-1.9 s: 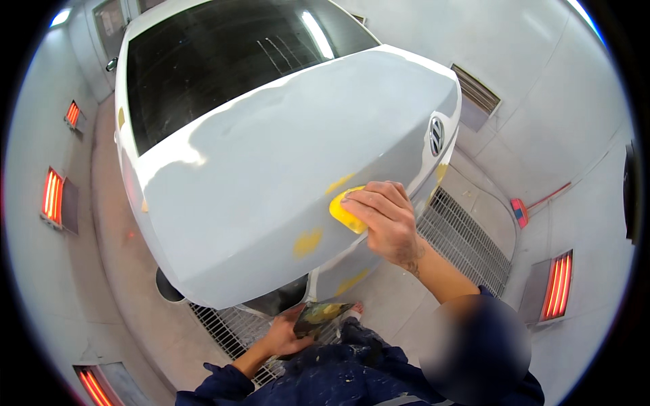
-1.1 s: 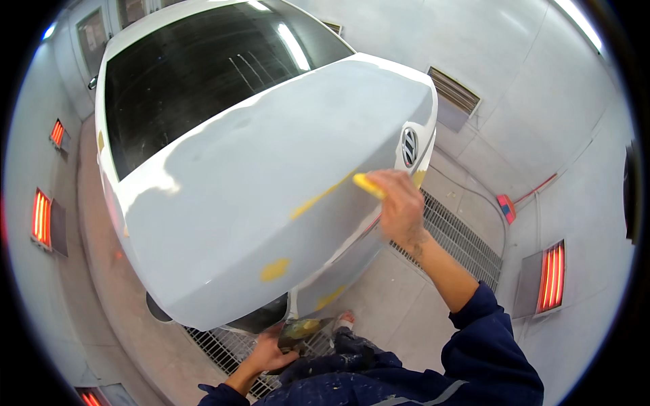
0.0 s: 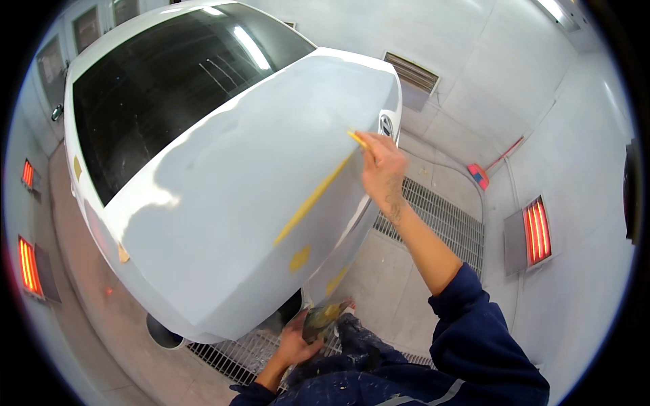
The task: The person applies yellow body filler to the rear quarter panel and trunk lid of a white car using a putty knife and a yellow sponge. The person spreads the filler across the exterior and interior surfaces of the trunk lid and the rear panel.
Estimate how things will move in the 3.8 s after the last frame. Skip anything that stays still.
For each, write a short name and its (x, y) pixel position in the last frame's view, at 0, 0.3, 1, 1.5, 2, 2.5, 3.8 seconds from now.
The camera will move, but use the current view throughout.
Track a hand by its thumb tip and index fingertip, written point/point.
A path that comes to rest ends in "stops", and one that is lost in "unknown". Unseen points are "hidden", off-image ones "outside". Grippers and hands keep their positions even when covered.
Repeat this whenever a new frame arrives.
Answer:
yellow plastic spreader: (359, 140) (364, 164) (297, 206) (280, 275) (258, 283) (251, 286) (390, 267)
wide putty knife loaded with yellow filler: (323, 318) (321, 321) (333, 317) (322, 324) hidden hidden (301, 314)
white and gray-primed car trunk lid: (269, 195) (268, 199) (266, 197) (263, 198) (260, 197) (256, 197) (275, 182)
left hand: (318, 341)/(320, 322) (319, 342)/(321, 324) (327, 340)/(328, 321) (328, 338)/(327, 323) (335, 332)/(331, 316) (330, 332)/(327, 317) (310, 342)/(305, 324)
right hand: (368, 149)/(360, 133) (371, 172)/(363, 159) (312, 216)/(305, 205) (287, 284)/(273, 265) (281, 293)/(264, 276) (274, 301)/(259, 289) (390, 267)/(386, 260)

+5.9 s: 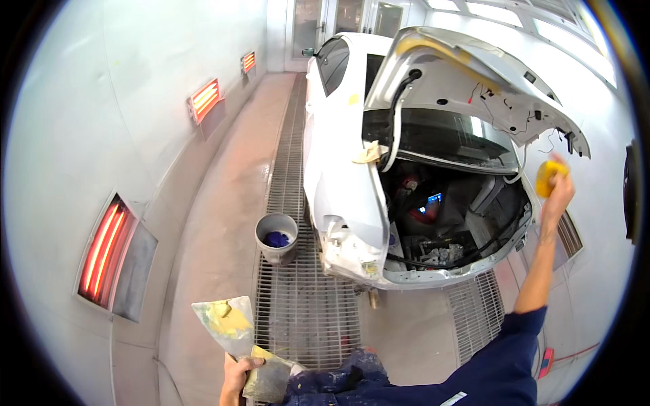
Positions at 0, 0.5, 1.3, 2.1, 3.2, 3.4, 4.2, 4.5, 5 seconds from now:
yellow plastic spreader: (549, 179) (271, 248) (232, 152) (213, 147) (246, 151) (259, 156) (274, 150) (275, 152) (282, 129)
wide putty knife loaded with yellow filler: (227, 324) (229, 296) (209, 195) (207, 165) (231, 181) (236, 176) (248, 181) (262, 168) (267, 153)
rectangular metal scraper: (268, 376) (237, 349) (194, 225) (176, 181) (197, 197) (205, 195) (216, 193) (229, 173) (236, 145)
white and gray-primed car trunk lid: (477, 81) (377, 93) stops
left hand: (258, 361)/(248, 337) (239, 335)/(240, 307) (197, 214)/(208, 208) (183, 177)/(203, 175) (206, 194)/(226, 191) (213, 192)/(231, 189) (224, 191)/(241, 192) (238, 170)/(254, 177) (246, 144)/(259, 159)
right hand: (550, 177)/(550, 159) (273, 248)/(270, 236) (231, 152)/(235, 147) (209, 147)/(213, 146) (246, 152)/(247, 153) (263, 155)/(262, 157) (276, 150)/(277, 149) (279, 151)/(279, 152) (281, 127)/(284, 131)

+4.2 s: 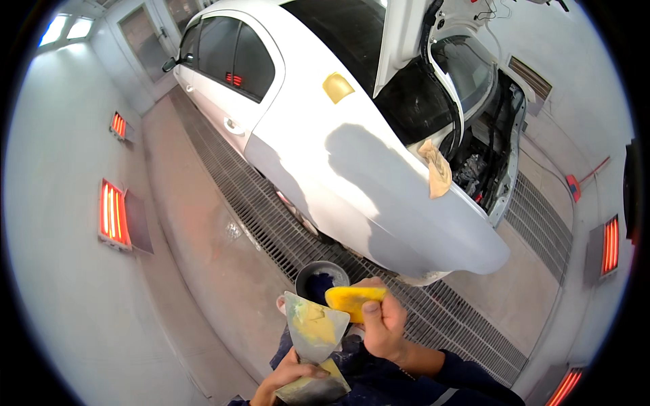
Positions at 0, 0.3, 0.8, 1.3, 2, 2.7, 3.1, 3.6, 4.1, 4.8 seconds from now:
yellow plastic spreader: (354, 301) (324, 276) (283, 223) (313, 242) (352, 285) (330, 282) (276, 290) (273, 274) (326, 287) (312, 282)
wide putty knife loaded with yellow filler: (315, 327) (299, 286) (273, 254) (295, 267) (319, 281) (284, 258) (245, 277) (236, 265) (304, 255) (301, 261)
rectangular metal scraper: (316, 385) (282, 343) (231, 291) (234, 295) (264, 324) (284, 324) (267, 332) (273, 322) (369, 326) (316, 282)
left hand: (322, 376)/(323, 344) (291, 332)/(301, 304) (245, 281)/(271, 271) (252, 290)/(286, 283) (284, 320)/(311, 297) (289, 308)/(299, 284) (263, 312)/(261, 293) (265, 302)/(261, 283) (311, 295)/(311, 293) (291, 283)/(297, 278)
right hand: (362, 301)/(350, 291) (329, 272)/(325, 269) (282, 225)/(285, 222) (314, 246)/(322, 238) (368, 283)/(362, 271) (344, 283)/(331, 278) (362, 251)/(362, 244) (290, 312)/(295, 301) (360, 326)/(370, 318) (294, 287)/(302, 271)

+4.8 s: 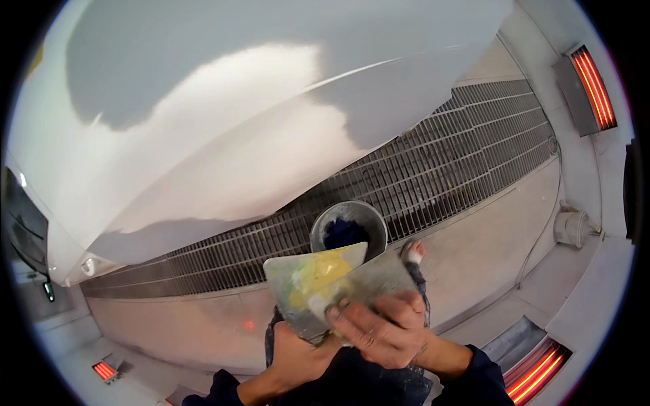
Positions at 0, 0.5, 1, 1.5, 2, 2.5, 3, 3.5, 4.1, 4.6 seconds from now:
yellow plastic spreader: (354, 282) (336, 274) (337, 280) (334, 283) (334, 287) (339, 300) (337, 295) (337, 301) (365, 323) (337, 333)
wide putty knife loaded with yellow filler: (310, 288) (304, 272) (306, 279) (302, 281) (302, 286) (303, 298) (301, 294) (301, 299) (332, 314) (300, 326)
rectangular metal scraper: (370, 289) (380, 141) (374, 117) (369, 145) (371, 160) (380, 125) (365, 151) (389, 175) (437, 180) (287, 199)
left hand: (345, 326)/(340, 308) (336, 301)/(331, 293) (341, 305)/(334, 302) (337, 304)/(330, 300) (335, 307)/(329, 309) (339, 320)/(333, 321) (335, 316)/(330, 319) (334, 321)/(329, 324) (363, 339)/(358, 346) (336, 352)/(335, 359)
right hand: (360, 330)/(338, 312) (358, 162)/(351, 154) (368, 147)/(352, 124) (364, 168)/(349, 152) (365, 178)/(354, 169) (372, 149)/(359, 132) (354, 177)/(341, 165) (389, 191)/(379, 179) (437, 186)/(435, 180) (313, 184)/(318, 173)

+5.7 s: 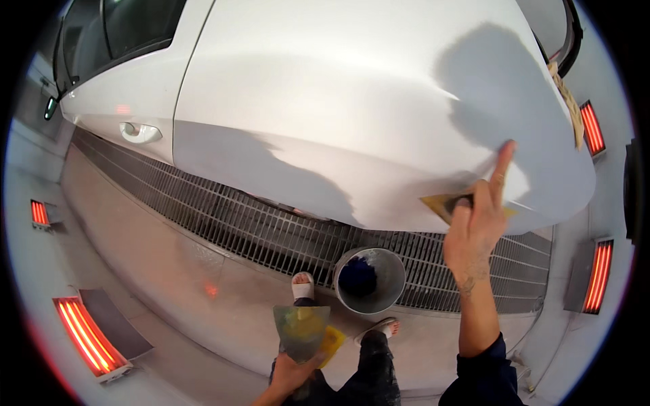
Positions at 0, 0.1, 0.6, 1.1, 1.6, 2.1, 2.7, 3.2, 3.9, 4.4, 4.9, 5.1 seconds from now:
yellow plastic spreader: (329, 344) (326, 343) (293, 341) (247, 324) (240, 324) (235, 322) (242, 336) (297, 385) outside (457, 389) (567, 315) hidden
wide putty knife loaded with yellow filler: (301, 330) (297, 330) (263, 331) (222, 307) (216, 305) (212, 304) (217, 323) (274, 360) outside (474, 357) (567, 303) (583, 266)
rectangular metal scraper: (450, 206) (418, 200) (274, 231) (305, 180) (302, 177) (301, 174) (289, 220) (297, 338) outside (495, 391) (570, 326) (585, 283)
left hand: (322, 355)/(315, 352) (318, 354)/(312, 352) (287, 352)/(285, 354) (240, 332)/(239, 335) (232, 329)/(233, 332) (228, 328)/(230, 331) (233, 344)/(239, 344) (261, 373)/(290, 376) outside (460, 378)/(446, 382) (561, 331)/(557, 326) (580, 294)/(573, 298)
right hand: (470, 202)/(471, 205) (444, 195)/(447, 200) (288, 228)/(291, 220) (283, 193)/(279, 182) (283, 192)/(279, 178) (281, 191)/(279, 175) (291, 246)/(287, 227) (316, 345)/(307, 328) outside (492, 401)/(489, 395) (573, 334)/(572, 326) (585, 297)/(582, 288)

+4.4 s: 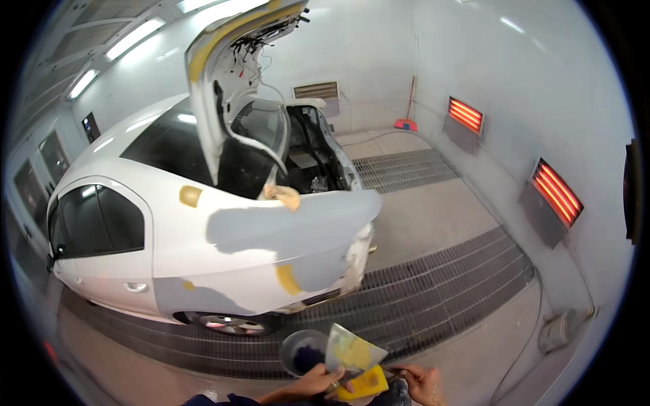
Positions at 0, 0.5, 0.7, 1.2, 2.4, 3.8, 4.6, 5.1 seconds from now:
yellow plastic spreader: (364, 383) (447, 276) hidden hidden (404, 121) (376, 134) (340, 107) (319, 93)
wide putty knife loaded with yellow filler: (351, 353) (426, 273) (430, 238) (364, 158) (421, 121) (382, 131) (318, 90) (318, 95)
rectangular metal scraper: (400, 369) (483, 274) (457, 241) (382, 152) (412, 120) (385, 131) (324, 94) (326, 95)
white and gray-primed car trunk lid: (232, 66) (232, 66) (232, 66) (232, 66) (303, 138) (305, 189) (304, 180) (330, 99)
left hand: (344, 370)/(351, 381) (447, 291)/(445, 290) (449, 253)/(447, 261) (392, 159)/(390, 164) (421, 117)/(416, 126) (385, 125)/(379, 140) (334, 96)/(329, 101) (331, 96)/(328, 101)
right hand: (407, 378)/(400, 376) (499, 273)/(490, 271) (472, 246)/(462, 245) (357, 56)/(351, 42) (389, 134)/(381, 131) (389, 186)/(380, 189) (386, 191)/(378, 196) (340, 98)/(335, 99)

